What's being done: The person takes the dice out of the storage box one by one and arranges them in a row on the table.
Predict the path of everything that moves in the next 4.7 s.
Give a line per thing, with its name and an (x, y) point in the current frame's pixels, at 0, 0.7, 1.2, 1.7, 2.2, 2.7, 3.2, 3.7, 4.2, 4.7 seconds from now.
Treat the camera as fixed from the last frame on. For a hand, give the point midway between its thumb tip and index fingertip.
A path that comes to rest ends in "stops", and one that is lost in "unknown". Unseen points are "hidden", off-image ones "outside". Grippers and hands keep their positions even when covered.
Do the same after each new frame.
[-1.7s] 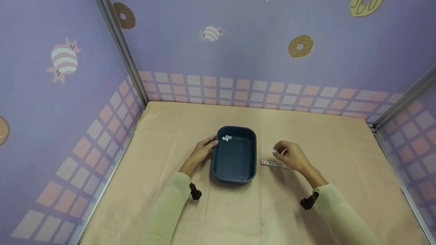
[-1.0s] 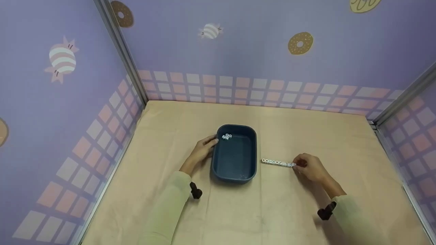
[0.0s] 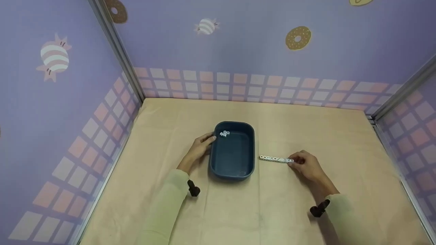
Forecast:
small white die: (224, 135) (224, 135) (224, 135) (224, 135) (224, 135) (224, 135) (224, 135) (225, 136) (224, 143) (222, 146)
right hand: (286, 159) (285, 158) (288, 149) (256, 132) (230, 124) (222, 130) (221, 135) (221, 136) (222, 142) (220, 145)

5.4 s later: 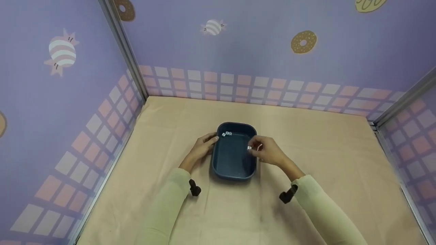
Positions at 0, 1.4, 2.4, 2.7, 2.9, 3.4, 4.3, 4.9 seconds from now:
small white die: (249, 148) (296, 164) stops
right hand: (247, 147) (292, 162) (290, 161) (291, 160) (292, 158) (274, 138) (226, 130) (226, 132)

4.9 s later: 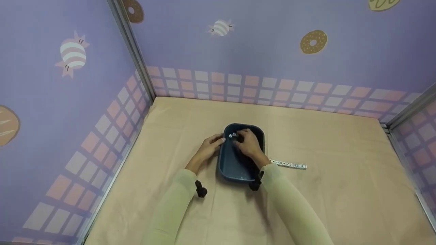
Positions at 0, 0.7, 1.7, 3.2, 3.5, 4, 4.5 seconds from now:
small white die: (237, 135) (235, 144) (287, 144) (309, 167) stops
right hand: (233, 134) (234, 141) (284, 143) (304, 165) (301, 160) (267, 139) (240, 130)

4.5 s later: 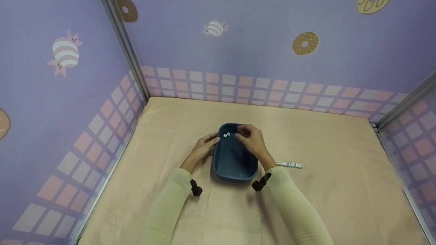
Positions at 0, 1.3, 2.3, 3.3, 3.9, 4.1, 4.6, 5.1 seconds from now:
small white die: (228, 134) (228, 136) (225, 145) (284, 148) (307, 164) stops
right hand: (235, 129) (224, 134) (224, 144) (281, 145) (305, 161) (303, 163) stops

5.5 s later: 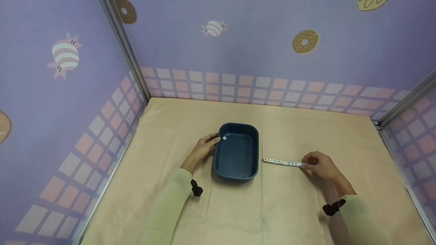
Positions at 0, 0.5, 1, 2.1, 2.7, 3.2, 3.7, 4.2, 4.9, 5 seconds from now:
small white die: (224, 138) (224, 138) (224, 138) (224, 138) (225, 147) (247, 145) (290, 152) (313, 163) (310, 166) (309, 166)
right hand: (299, 160) (263, 145) (232, 136) (220, 137) (221, 145) (244, 144) (285, 150) (309, 161) (305, 164) (305, 164)

